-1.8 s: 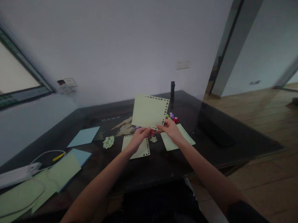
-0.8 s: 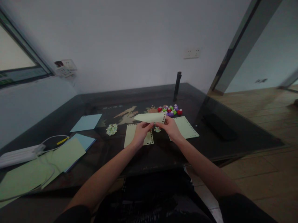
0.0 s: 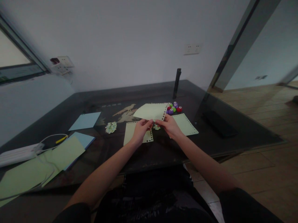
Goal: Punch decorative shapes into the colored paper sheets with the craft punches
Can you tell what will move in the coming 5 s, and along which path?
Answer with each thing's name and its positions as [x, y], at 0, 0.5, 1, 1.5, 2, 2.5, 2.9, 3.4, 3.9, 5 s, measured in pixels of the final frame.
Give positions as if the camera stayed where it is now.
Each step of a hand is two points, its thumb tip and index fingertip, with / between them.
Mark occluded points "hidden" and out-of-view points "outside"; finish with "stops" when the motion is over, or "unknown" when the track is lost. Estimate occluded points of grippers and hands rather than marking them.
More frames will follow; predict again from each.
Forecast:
light green paper sheet with punched edges: [152, 111] [153, 114] [154, 112] [154, 112] [155, 111] [154, 110] [154, 109] [154, 111] [154, 107] [159, 106]

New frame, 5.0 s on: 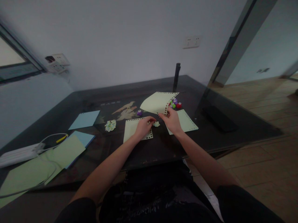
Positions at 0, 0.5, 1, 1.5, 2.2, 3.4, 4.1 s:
light green paper sheet with punched edges: [158, 102] [150, 107] [152, 104] [167, 105] [179, 121] stops
left hand: [153, 122]/[156, 121] [131, 104]/[138, 108] [141, 110]/[139, 107] [154, 113]/[154, 114] [168, 126]/[168, 121] [175, 134]/[174, 125] [175, 134]/[174, 127]
right hand: [159, 114]/[158, 108] [155, 118]/[156, 113] [157, 114]/[158, 110] [176, 107]/[177, 101] [188, 118]/[188, 112] [188, 117]/[186, 114] [186, 118]/[185, 115]

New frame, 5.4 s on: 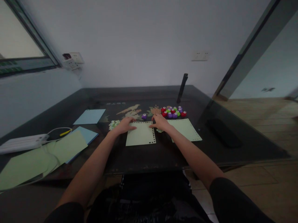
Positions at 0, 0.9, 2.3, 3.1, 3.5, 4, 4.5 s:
light green paper sheet with punched edges: [141, 134] [142, 126] [135, 109] [131, 107] [133, 107] [143, 110] [144, 111]
purple craft punch: [144, 116] hidden hidden [145, 115] [152, 116] [160, 122] [161, 121]
left hand: [136, 128]/[136, 122] [132, 118]/[133, 116] [133, 116]/[134, 114] [130, 114]/[130, 112] [132, 113]/[132, 112] [141, 119]/[140, 115] [142, 119]/[140, 117]
right hand: [150, 127]/[152, 121] [150, 121]/[153, 121] [155, 110]/[155, 115] [143, 119]/[144, 116] [149, 119]/[151, 115] [160, 121]/[161, 118] [158, 123]/[160, 119]

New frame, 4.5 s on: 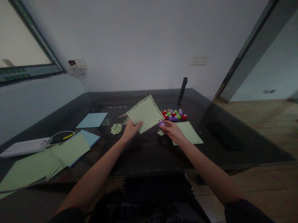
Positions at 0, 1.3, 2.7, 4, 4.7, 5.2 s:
light green paper sheet with punched edges: [145, 114] [148, 116] [149, 118] stops
left hand: [143, 122]/[142, 120] [145, 124]/[145, 120] [147, 128]/[146, 121] stops

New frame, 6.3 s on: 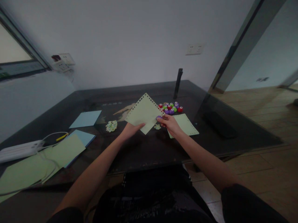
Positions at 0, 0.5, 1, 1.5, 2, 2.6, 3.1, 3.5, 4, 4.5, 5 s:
light green paper sheet with punched edges: [145, 113] [146, 113] [146, 113] [146, 112] [144, 111] [140, 109] stops
left hand: [144, 123]/[142, 115] [145, 124]/[143, 114] [145, 124]/[143, 115] [145, 123]/[142, 115] [144, 122]/[141, 114] [140, 120]/[138, 112] stops
right hand: [156, 118]/[159, 119] [156, 119]/[159, 119] [157, 119]/[159, 118] [157, 118]/[159, 118] [156, 120]/[158, 118] [158, 115]/[156, 117] [161, 112]/[157, 119] [164, 112]/[158, 120] [162, 111]/[159, 121] [154, 118]/[157, 121] [156, 117]/[159, 122]

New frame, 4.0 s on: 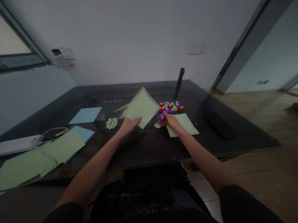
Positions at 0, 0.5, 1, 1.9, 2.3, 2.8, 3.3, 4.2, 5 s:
purple craft punch: [162, 116] [161, 120] [160, 122] [163, 117] [160, 117] [159, 114] [164, 107] [169, 106] hidden
left hand: [141, 118]/[139, 111] [141, 118]/[139, 110] [141, 118]/[140, 111] [141, 118]/[140, 111] [139, 117]/[138, 112] [137, 115]/[136, 118] stops
right hand: [163, 110]/[159, 119] [155, 117]/[157, 120] [157, 116]/[159, 121] [162, 110]/[161, 118] [158, 112]/[159, 117] [157, 115]/[156, 112] [163, 110]/[161, 105] [167, 108]/[168, 106] [156, 109]/[156, 106]

